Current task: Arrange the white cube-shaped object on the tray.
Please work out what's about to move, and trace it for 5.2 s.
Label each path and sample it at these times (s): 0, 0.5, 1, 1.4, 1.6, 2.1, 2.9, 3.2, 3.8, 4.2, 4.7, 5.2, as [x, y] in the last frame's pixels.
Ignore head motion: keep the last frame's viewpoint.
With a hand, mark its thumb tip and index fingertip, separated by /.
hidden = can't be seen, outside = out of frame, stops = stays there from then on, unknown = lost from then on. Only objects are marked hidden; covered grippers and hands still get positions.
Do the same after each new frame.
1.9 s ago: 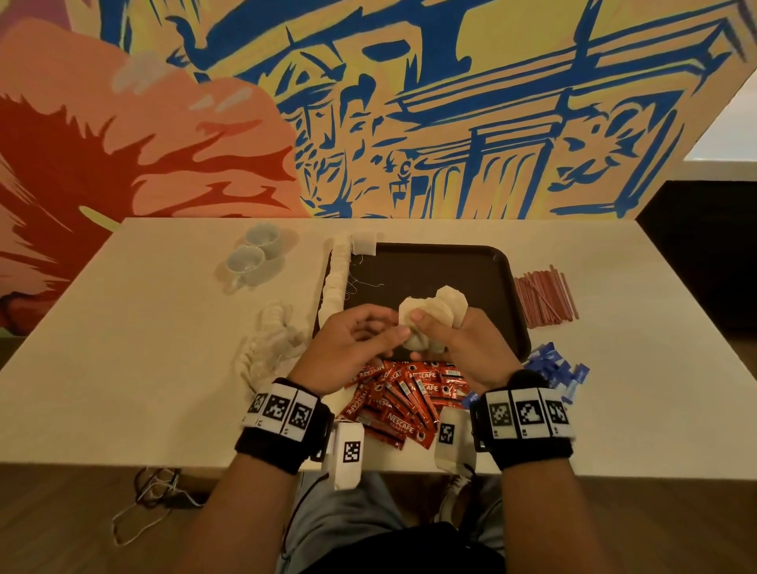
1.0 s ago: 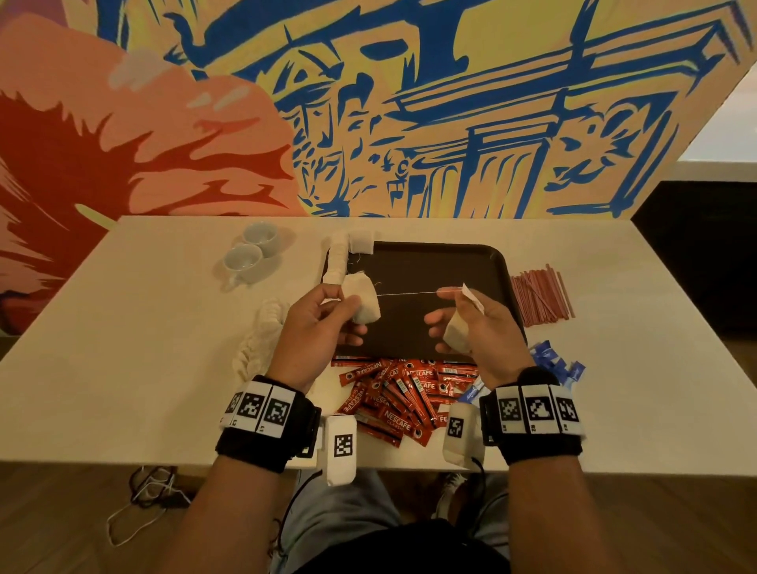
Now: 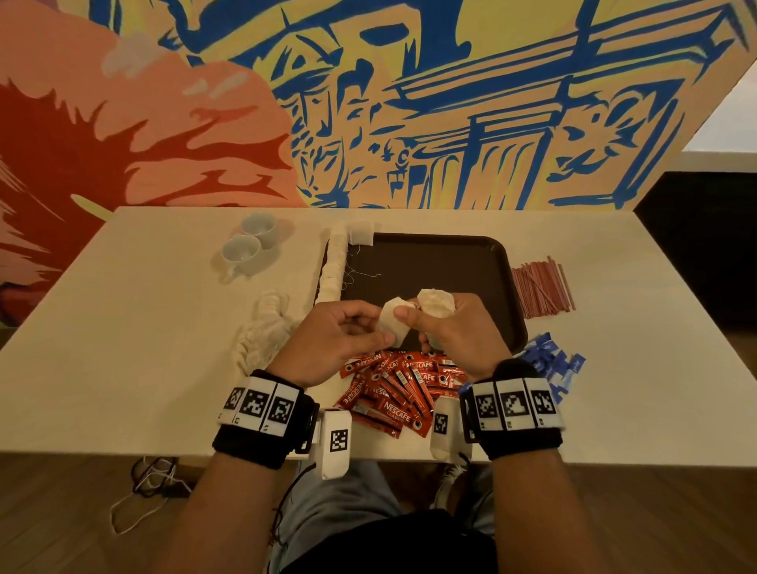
bunch of white tea bags: [436, 305] [450, 301] [457, 308] [463, 308] [463, 309] [458, 311] [456, 315] [446, 317] [437, 314] [446, 314] [421, 319] [426, 317]
white tea bag: [395, 321] [361, 284] [326, 315] [327, 320] stops
white tea bag: hidden hidden hidden hidden hidden hidden hidden hidden [410, 321] [387, 317] stops
left hand: [393, 338]/[390, 318] [365, 286]/[346, 301] [327, 313]/[324, 299] [318, 316]/[321, 299] [321, 302]/[321, 292] [332, 325]/[345, 319] [331, 324]/[342, 319] [327, 327]/[340, 326] [402, 294]/[408, 289] [381, 311]/[385, 307] [371, 308]/[372, 300] [379, 312]/[383, 299]
right hand: [403, 305]/[404, 311] [439, 277]/[412, 306] [450, 275]/[426, 306] [457, 277]/[433, 307] [457, 276]/[432, 305] [451, 278]/[428, 307] [447, 280]/[426, 308] [442, 308]/[418, 309] [421, 312]/[411, 317] [427, 300]/[413, 319] [385, 329]/[391, 334] [391, 330]/[396, 324]

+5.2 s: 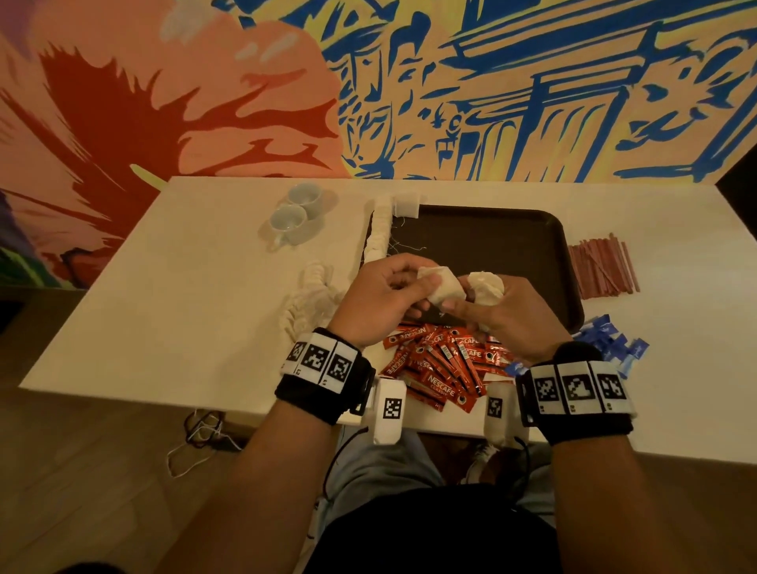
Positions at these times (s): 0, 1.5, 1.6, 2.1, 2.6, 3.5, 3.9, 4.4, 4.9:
bunch of white tea bags: [485, 288] [501, 219] [501, 218] [500, 217] [507, 229] [546, 248] [523, 286] [555, 257] [539, 258]
white tea bag: [441, 285] [430, 201] stops
white tea bag: hidden hidden hidden hidden hidden [500, 250] [483, 259] [476, 261] [479, 246]
left hand: [434, 281]/[438, 269] [430, 196]/[429, 198] [429, 196]/[428, 198] [427, 187]/[430, 186] [439, 161]/[440, 156] [490, 259]/[488, 247] [485, 264]/[486, 251] [457, 221]/[473, 216] [471, 236]/[473, 230]
right hand: [446, 300]/[451, 294] [494, 207]/[476, 207] [494, 207]/[477, 207] [494, 207]/[477, 204] [502, 218]/[483, 213] [515, 233]/[496, 246] [530, 224]/[479, 265] [519, 253]/[498, 239] [492, 269]/[490, 263]

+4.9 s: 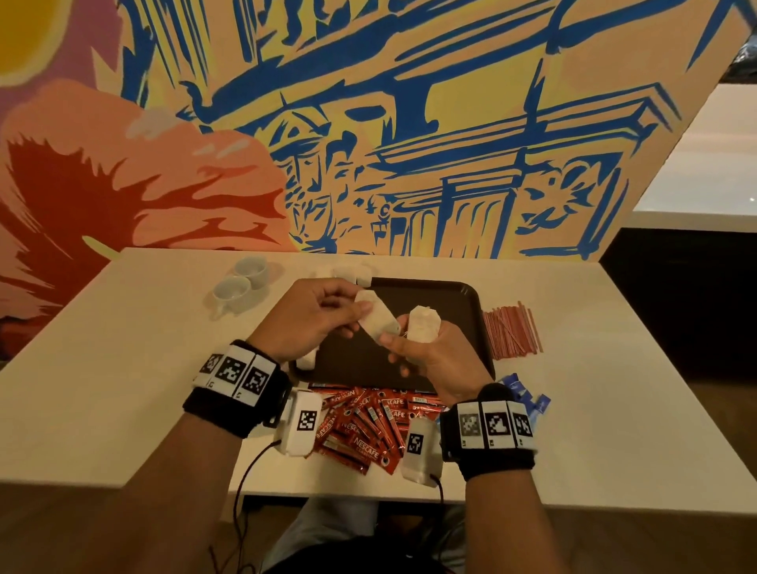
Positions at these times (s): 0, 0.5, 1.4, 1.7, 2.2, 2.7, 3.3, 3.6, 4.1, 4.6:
bunch of white tea bags: [422, 325] [426, 329] [411, 297] [411, 293] [408, 296] [407, 301] [416, 318] [419, 327] [426, 337] [426, 320]
white tea bag: [376, 316] [342, 258] [363, 278] stops
white tea bag: hidden hidden hidden hidden hidden hidden [395, 321] [392, 317] [391, 331] [368, 307]
left hand: [367, 308]/[369, 303] [343, 245]/[342, 247] [366, 273]/[364, 275] [365, 268]/[364, 269] [363, 269]/[362, 263] [382, 264]/[380, 258] [392, 304]/[397, 303] [387, 305]/[391, 301] [385, 315]/[390, 311] [359, 293]/[364, 290]
right hand: [383, 336]/[387, 330] [422, 326]/[402, 318] [408, 288]/[394, 293] [407, 284]/[394, 289] [403, 288]/[390, 291] [409, 290]/[389, 295] [407, 308]/[390, 319] [393, 330]/[386, 326] [398, 337]/[394, 338] [408, 306]/[392, 323]

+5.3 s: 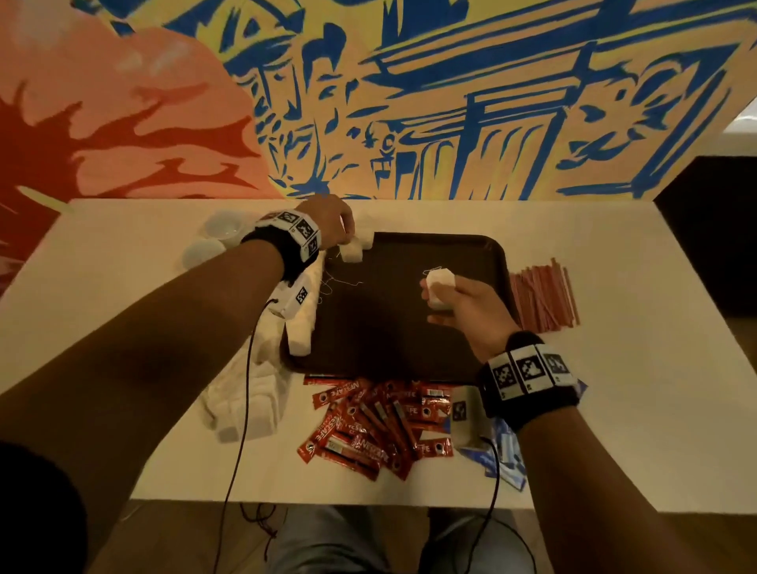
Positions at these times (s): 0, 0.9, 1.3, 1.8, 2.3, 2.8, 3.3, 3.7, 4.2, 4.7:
white tea bag: [350, 250] [363, 241] [362, 242] [362, 242] [362, 242] hidden hidden hidden hidden hidden
white tea bag: [441, 288] [438, 281] [435, 281] [404, 344] [392, 380] [370, 286] [360, 250] stops
left hand: [349, 239]/[350, 237] [360, 225]/[361, 223] [367, 222]/[363, 215] [386, 337]/[388, 321] [366, 376]/[371, 366] [356, 269]/[356, 269] [360, 237]/[359, 237] [360, 224]/[363, 217] [220, 299]/[222, 291] [195, 404]/[193, 356]
right hand: [435, 284]/[422, 281] [433, 279]/[423, 273] [428, 293]/[420, 272] [413, 366]/[408, 338] [415, 393]/[406, 370] [427, 343]/[419, 332] [346, 373]/[341, 355] [315, 388]/[307, 354] [274, 420]/[270, 375] [247, 383]/[251, 342]

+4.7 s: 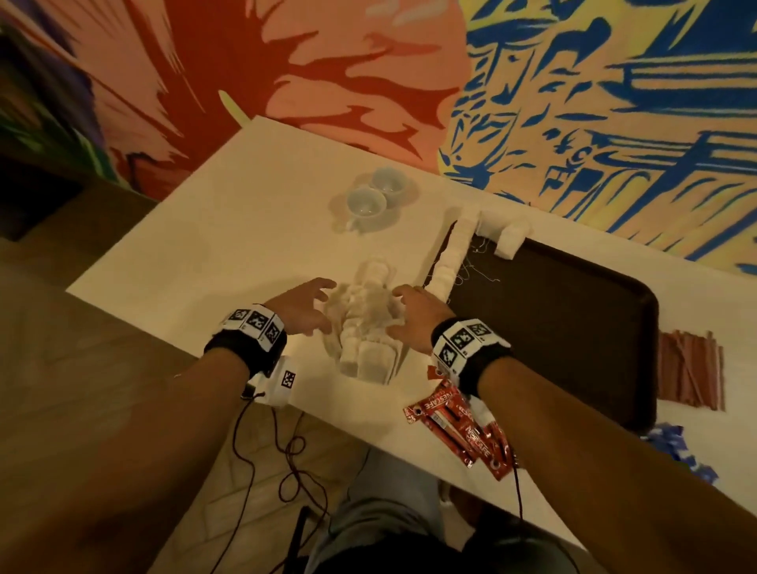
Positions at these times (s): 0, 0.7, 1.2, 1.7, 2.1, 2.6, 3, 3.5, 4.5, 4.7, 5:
bunch of white tea bags: [362, 302] [355, 305] [358, 295] [431, 303] [446, 310] [463, 310] [484, 304] [537, 363] [539, 385] [539, 384] [558, 368]
small stack of white tea bags: [375, 273] [375, 273] [375, 273] [375, 273] [375, 273] [370, 260] [391, 232] [601, 369] hidden hidden hidden
white tea bag: hidden hidden hidden hidden hidden hidden hidden hidden [597, 383] [599, 368] [621, 335]
left hand: [331, 329]/[336, 287] [339, 326]/[334, 316] [346, 304]/[345, 296] [360, 272]/[362, 265] [376, 278]/[381, 254] [371, 263]/[359, 260] [388, 233]/[370, 237] [550, 342]/[552, 345] [602, 368]/[602, 367] [599, 348]/[598, 347] [602, 298]/[603, 303]
right hand: [387, 329]/[395, 295] [375, 334]/[373, 302] [337, 314]/[357, 299] [416, 299]/[411, 301] [437, 308]/[431, 299] [440, 312]/[451, 302] [472, 313]/[467, 291] [558, 374]/[522, 331] [538, 390]/[533, 368] [545, 372]/[532, 365] [562, 361]/[548, 365]

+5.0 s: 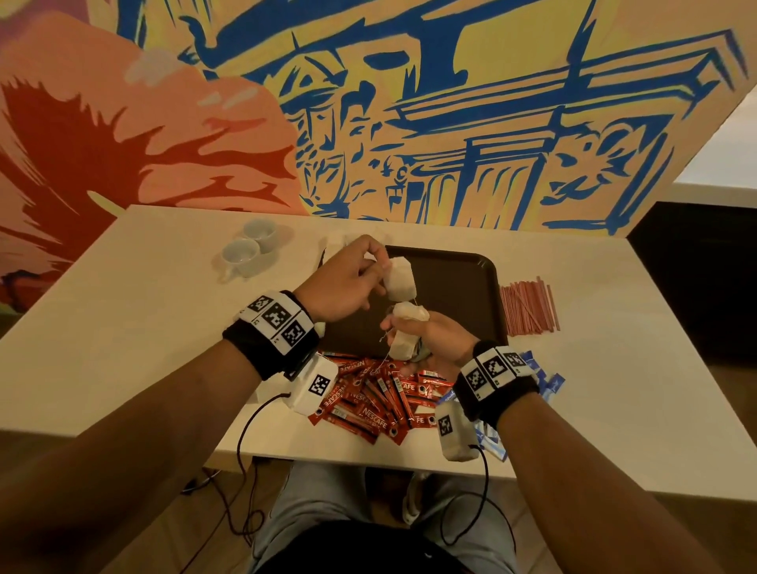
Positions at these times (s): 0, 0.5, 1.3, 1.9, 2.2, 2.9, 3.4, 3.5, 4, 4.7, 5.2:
bunch of white tea bags: [407, 330] [435, 305] [437, 317] [443, 308] [443, 302] [439, 293] [436, 291] [435, 292] [423, 298] [443, 308] [475, 333]
white tea bag: [399, 279] [403, 280] [389, 298] [360, 232] [361, 260] [373, 257] stops
white tea bag: hidden hidden hidden hidden hidden hidden hidden hidden [406, 301] [394, 309] [361, 303]
left hand: [386, 260]/[388, 263] [384, 265]/[385, 268] [371, 291]/[373, 283] [355, 218]/[354, 217] [360, 248]/[361, 249] [365, 244]/[371, 244] [370, 232]/[365, 230] [362, 225]/[358, 227] [365, 265]/[371, 265] [389, 320]/[382, 316] [366, 306]/[366, 299]
right hand: [390, 318]/[383, 325] [422, 266]/[403, 284] [404, 300]/[409, 308] [432, 284]/[417, 288] [441, 275]/[420, 287] [428, 276]/[417, 282] [427, 280]/[413, 280] [428, 285]/[411, 280] [412, 290]/[402, 279] [422, 290]/[417, 292] [454, 320]/[453, 297]

